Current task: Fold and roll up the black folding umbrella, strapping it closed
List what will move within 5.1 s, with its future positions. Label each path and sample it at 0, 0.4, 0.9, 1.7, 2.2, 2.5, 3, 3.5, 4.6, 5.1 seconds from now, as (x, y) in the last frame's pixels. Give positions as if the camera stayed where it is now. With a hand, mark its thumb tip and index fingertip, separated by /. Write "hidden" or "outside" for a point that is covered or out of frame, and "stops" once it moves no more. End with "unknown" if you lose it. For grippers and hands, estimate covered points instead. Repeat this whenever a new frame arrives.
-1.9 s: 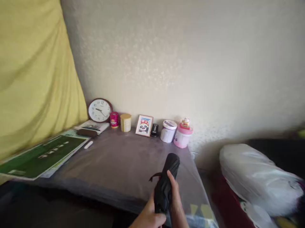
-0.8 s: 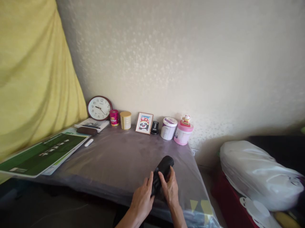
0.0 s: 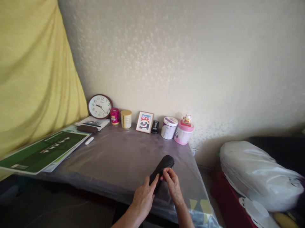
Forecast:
black folding umbrella: (160, 173) (160, 173) (159, 176) (158, 177) (159, 176) (155, 174) (151, 170) (148, 163) hidden (157, 162)
left hand: (149, 195)/(158, 175) (149, 196)/(156, 176) (144, 202)/(148, 177) (143, 203)/(148, 177) (142, 201)/(150, 179) (141, 194)/(144, 174) (129, 190)/(141, 169) (139, 178)/(138, 175) unknown
right hand: (164, 170)/(163, 173) (158, 170)/(157, 170) (169, 165)/(169, 165) (159, 172)/(157, 166) (180, 176)/(178, 172) (181, 180)/(179, 176) (182, 181)/(179, 178) (183, 182)/(178, 177) unknown

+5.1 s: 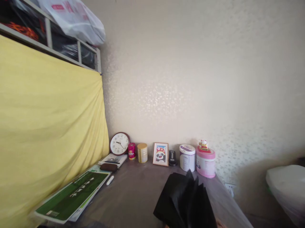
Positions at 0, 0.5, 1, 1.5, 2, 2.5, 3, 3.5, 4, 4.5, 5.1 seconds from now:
black folding umbrella: (183, 203) (204, 227) outside outside outside outside outside outside outside outside outside
right hand: (208, 203)/(206, 199) outside (219, 218)/(208, 203) (195, 199)/(191, 201) (187, 206)/(184, 208) (186, 205)/(184, 208) (194, 199)/(191, 198) (201, 194)/(197, 194) outside (216, 216)/(214, 219) (192, 206)/(194, 200)

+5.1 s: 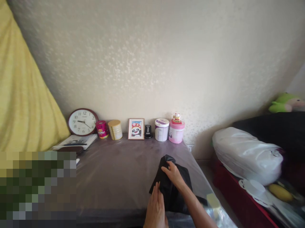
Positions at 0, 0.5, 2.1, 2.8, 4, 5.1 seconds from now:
left hand: (158, 217)/(160, 187) (162, 212)/(166, 185) (156, 210)/(159, 181) (158, 216)/(161, 185) (162, 211)/(166, 185) (159, 216)/(160, 182)
right hand: (163, 167)/(165, 162) (159, 168)/(156, 171) (190, 172)/(188, 176) (177, 161)/(174, 163) (160, 170)/(156, 171) (190, 164)/(188, 166)

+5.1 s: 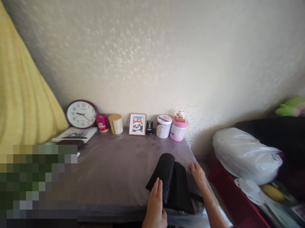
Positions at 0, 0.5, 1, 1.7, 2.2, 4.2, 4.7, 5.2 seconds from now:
left hand: (160, 213)/(161, 181) (159, 210)/(158, 179) (157, 206)/(154, 179) (159, 212)/(159, 181) (160, 214)/(160, 182) (154, 213)/(157, 180) stops
right hand: (191, 163)/(189, 165) (187, 173)/(184, 172) (185, 169)/(182, 170) (188, 164)/(184, 169) (170, 155)/(167, 155) (180, 164)/(178, 164) (182, 165)/(180, 166) (180, 164)/(179, 167)

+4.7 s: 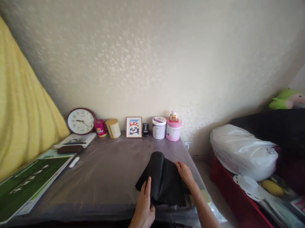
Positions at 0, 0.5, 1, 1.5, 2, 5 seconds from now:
black folding umbrella: (158, 179) (159, 178) (158, 178) (156, 178) (155, 179) (157, 171)
left hand: (146, 209)/(149, 178) (147, 209)/(149, 178) (148, 212)/(150, 180) (150, 214)/(152, 186) (147, 212)/(148, 188) (149, 198)/(148, 170)
right hand: (177, 163)/(175, 165) (174, 163)/(174, 166) (169, 160)/(169, 164) (158, 156)/(159, 155) (153, 160)/(152, 160) unknown

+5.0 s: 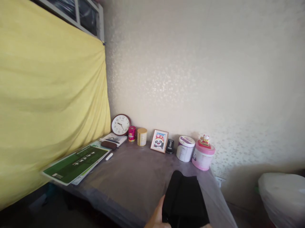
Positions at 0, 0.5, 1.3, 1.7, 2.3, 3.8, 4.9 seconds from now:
black folding umbrella: (181, 199) (186, 209) (187, 212) (185, 211) (186, 210) (186, 212) (183, 209)
left hand: outside/(170, 193) outside/(169, 202) outside/(174, 205) outside/(173, 207) outside/(182, 215) outside/(176, 206) outside/(174, 215)

